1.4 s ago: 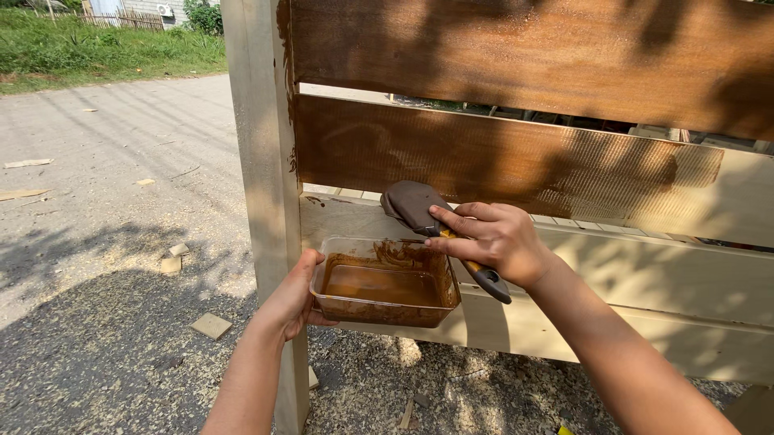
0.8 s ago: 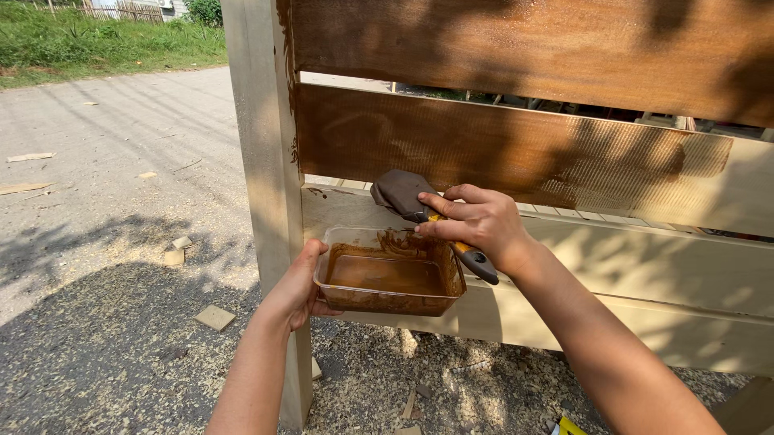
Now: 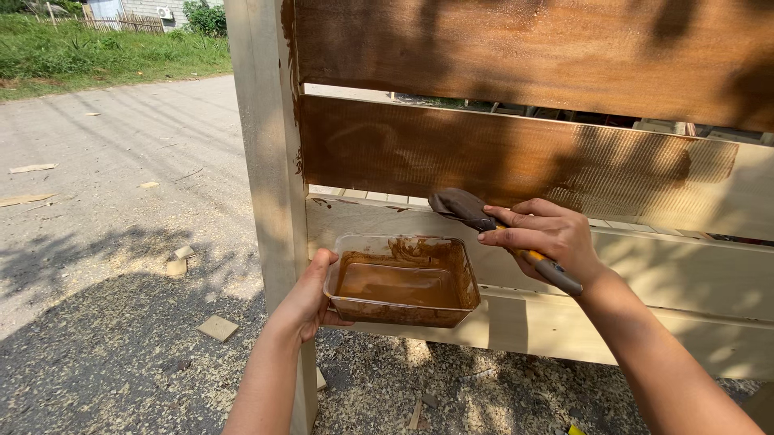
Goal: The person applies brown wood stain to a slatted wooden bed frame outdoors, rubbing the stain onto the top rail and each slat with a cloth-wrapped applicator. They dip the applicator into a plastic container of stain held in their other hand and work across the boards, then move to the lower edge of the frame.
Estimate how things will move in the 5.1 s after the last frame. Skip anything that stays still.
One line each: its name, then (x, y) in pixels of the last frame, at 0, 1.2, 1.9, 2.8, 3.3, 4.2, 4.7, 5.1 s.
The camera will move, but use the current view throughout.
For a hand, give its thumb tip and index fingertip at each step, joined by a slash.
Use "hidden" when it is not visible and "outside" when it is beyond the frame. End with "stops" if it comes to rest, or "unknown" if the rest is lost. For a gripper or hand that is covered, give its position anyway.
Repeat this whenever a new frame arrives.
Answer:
clear plastic stain container: (400, 282) (400, 276) (392, 282) (493, 295) (531, 314) (529, 317) (526, 318) (519, 299)
cloth-wrapped brush with yellow handle: (498, 234) (683, 217) (346, 136) outside (730, 214) outside (639, 283) (598, 273)
left hand: (327, 249)/(344, 261) (325, 247)/(343, 259) (331, 244)/(353, 255) (426, 263)/(443, 282) (466, 274)/(482, 296) (464, 279)/(481, 302) (463, 282)/(485, 295) (449, 270)/(469, 285)
right hand: (500, 235)/(485, 232) (668, 224)/(689, 213) (333, 141)/(332, 120) outside (714, 218)/(721, 198) (772, 266)/outside (625, 280)/(630, 267) (591, 274)/(590, 265)

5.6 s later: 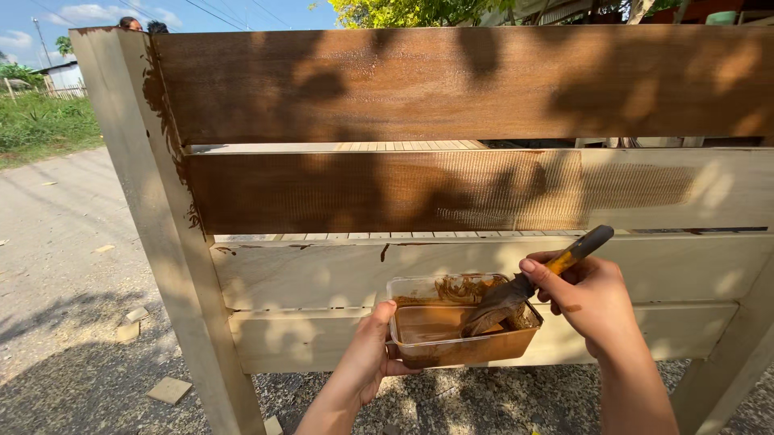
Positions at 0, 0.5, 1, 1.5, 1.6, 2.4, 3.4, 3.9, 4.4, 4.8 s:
clear plastic stain container: (460, 321) (507, 300) (549, 288) (568, 320) (546, 329) (555, 327) (565, 347) (564, 302) (550, 273) (527, 285)
cloth-wrapped brush with yellow handle: (532, 284) (620, 252) (720, 212) (671, 195) (593, 208) (735, 220) (645, 303) (629, 202) (708, 188) (586, 172)
left hand: (388, 299)/(414, 307) (432, 279)/(458, 287) (479, 266)/(498, 282) (504, 291)/(521, 307) (501, 298)/(521, 314) (489, 300)/(505, 313) (496, 316)/(520, 329) (487, 284)/(505, 294) (475, 254)/(499, 273) (456, 265)/(477, 281)
right hand: (530, 267)/(532, 268) (638, 248)/(636, 237) (742, 206)/(744, 190) (657, 205)/(665, 191) (587, 228)/(593, 207) (757, 219)/(759, 204) (700, 290)/(684, 278) (656, 215)/(660, 193) (718, 202)/(731, 185) (607, 183)/(616, 166)

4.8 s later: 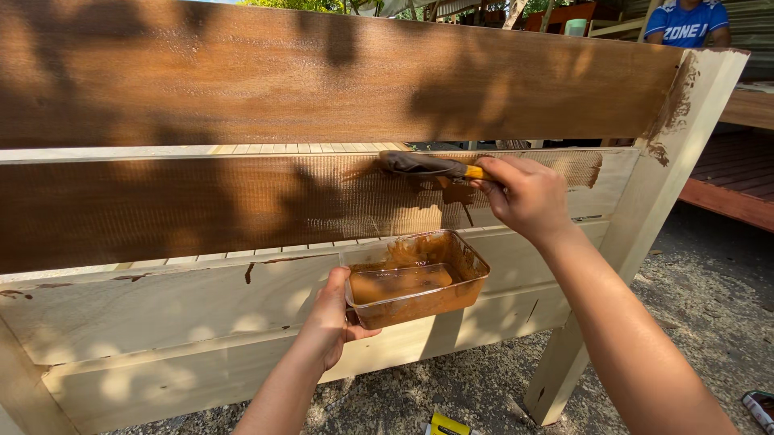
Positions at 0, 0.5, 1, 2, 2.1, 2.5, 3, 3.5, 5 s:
clear plastic stain container: (414, 279) (397, 289) (377, 291) (327, 304) (329, 303) (322, 307) (321, 315) (331, 318) (325, 338)
cloth-wrapped brush with yellow handle: (457, 170) (425, 192) (408, 206) (415, 182) (369, 179) (404, 183) (468, 212) (390, 194) (455, 247)
left hand: (345, 267)/(369, 279) (328, 278)/(354, 287) (302, 284)/(332, 293) (246, 299)/(278, 303) (248, 297)/(277, 303) (240, 300)/(270, 309) (237, 311)/(269, 318) (252, 313)/(283, 319) (247, 333)/(276, 338)
right hand: (474, 180)/(481, 165) (458, 208)/(461, 192) (442, 219)/(435, 203) (434, 194)/(433, 174) (404, 191)/(400, 173) (428, 195)/(425, 177) (484, 221)/(486, 207) (416, 207)/(413, 189) (468, 264)/(461, 282)

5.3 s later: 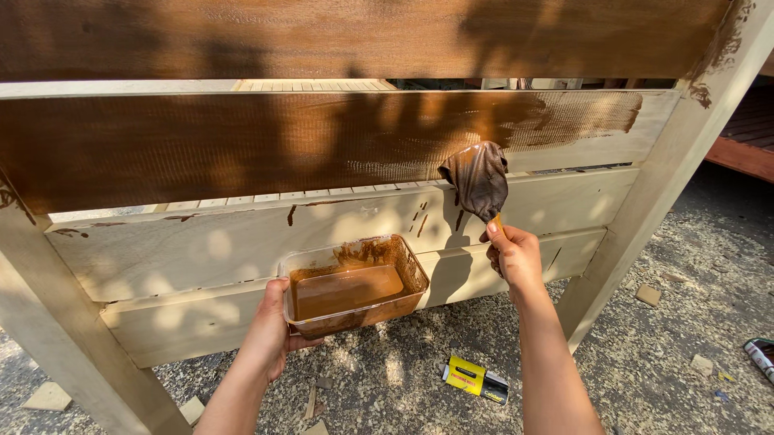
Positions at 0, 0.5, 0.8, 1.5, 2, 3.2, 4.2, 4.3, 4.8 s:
cloth-wrapped brush with yellow handle: (487, 202) (544, 184) (416, 200) (475, 202) (432, 190) (477, 186) (480, 202) (466, 207) (448, 220)
right hand: (488, 223)/(482, 244) (543, 214)/(557, 222) (413, 250)/(425, 233) (495, 222)/(501, 218) (433, 228)/(442, 230) (487, 202)/(491, 184) (492, 223)/(498, 200) (479, 232)/(480, 207) (468, 244)/(469, 221)

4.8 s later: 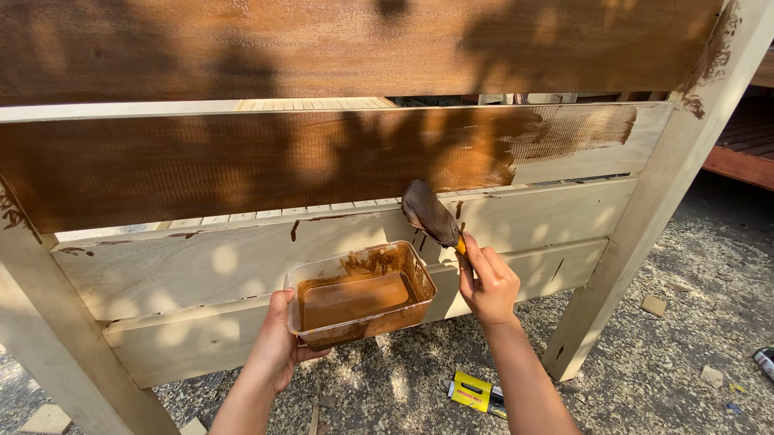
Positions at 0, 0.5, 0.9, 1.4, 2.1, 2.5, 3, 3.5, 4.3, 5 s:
clear plastic stain container: (359, 294) (362, 290) (355, 288) (353, 286) (360, 288) (364, 293) (382, 297) (418, 300) (420, 306) (434, 294)
cloth-wrapped brush with yellow handle: (449, 233) (445, 226) (441, 224) (412, 216) (444, 192) (520, 170) (488, 185) (487, 201) (519, 223) (542, 215)
left hand: (286, 286)/(315, 297) (291, 280)/(317, 290) (281, 281)/(305, 288) (272, 282)/(305, 283) (283, 282)/(312, 290) (293, 283)/(318, 294) (307, 285)/(327, 294) (352, 286)/(360, 300) (353, 292)/(371, 305) (362, 279)/(383, 290)
right hand: (468, 257)/(469, 234) (456, 249)/(459, 226) (452, 241)/(451, 219) (435, 229)/(429, 204) (454, 211)/(453, 193) (515, 198)/(529, 185) (510, 211)/(517, 188) (511, 217)/(512, 197) (527, 244)/(535, 223) (542, 235)/(554, 225)

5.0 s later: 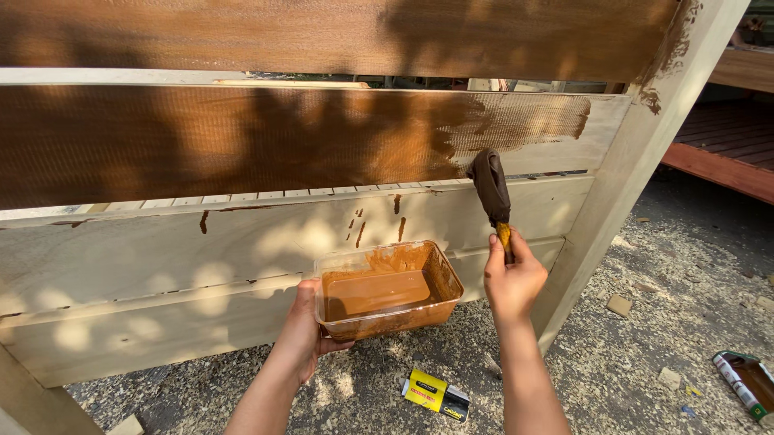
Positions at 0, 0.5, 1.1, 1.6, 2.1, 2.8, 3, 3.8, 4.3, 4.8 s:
clear plastic stain container: (387, 290) (335, 320) (390, 294) (439, 315) (587, 280) (660, 147) (676, 135) outside (715, 194) (592, 266)
cloth-wrapped brush with yellow handle: (498, 210) (198, 171) (633, 164) (455, 202) (707, 217) outside outside outside outside (720, 178)
left hand: (308, 274)/(336, 285) (286, 298)/(308, 303) (311, 279)/(345, 288) (368, 292)/(395, 305) (486, 256)/(511, 272) (545, 157)/(561, 178) (539, 134)/(548, 155) outside/(664, 188) (649, 193)/(636, 212) (553, 272)/(534, 282)
right hand: (497, 231)/(511, 221) (230, 190)/(250, 190) (627, 186)/(646, 193) (471, 234)/(487, 242) outside outside outside outside outside (683, 166)/(692, 154)

